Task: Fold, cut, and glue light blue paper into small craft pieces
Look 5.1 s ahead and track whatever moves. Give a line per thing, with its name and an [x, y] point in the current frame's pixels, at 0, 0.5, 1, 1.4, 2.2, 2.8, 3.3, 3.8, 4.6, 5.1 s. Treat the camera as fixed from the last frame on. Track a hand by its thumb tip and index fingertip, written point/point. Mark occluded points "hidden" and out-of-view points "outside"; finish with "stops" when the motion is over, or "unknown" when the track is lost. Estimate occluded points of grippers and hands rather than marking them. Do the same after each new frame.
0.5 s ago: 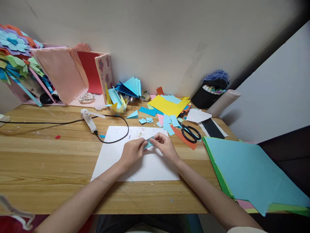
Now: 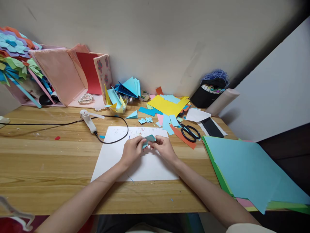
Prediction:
small light blue paper piece: [149, 140] [149, 140] [148, 142] [142, 148] [147, 147] [144, 142] [147, 138] [146, 139] [154, 138] [142, 134]
black scissors: [187, 131] [187, 131] [187, 131] [187, 131] [187, 131] [187, 131] [187, 131] [187, 131] [184, 127] [169, 141]
left hand: [145, 140]/[144, 147] [147, 139]/[148, 148] [147, 140]/[143, 150] [147, 140]/[141, 146] [144, 141]/[145, 146] [143, 136]/[143, 143] [142, 132]/[146, 135] [143, 133]/[148, 141] [156, 134]/[154, 140] [146, 131]/[142, 138]
right hand: [149, 142]/[150, 145] [153, 136]/[151, 145] [149, 140]/[153, 147] [144, 147]/[148, 151] [151, 145]/[147, 143] [154, 140]/[148, 137] [155, 137]/[155, 137] [155, 139]/[154, 138] [187, 133]/[189, 129] [177, 131]/[160, 144]

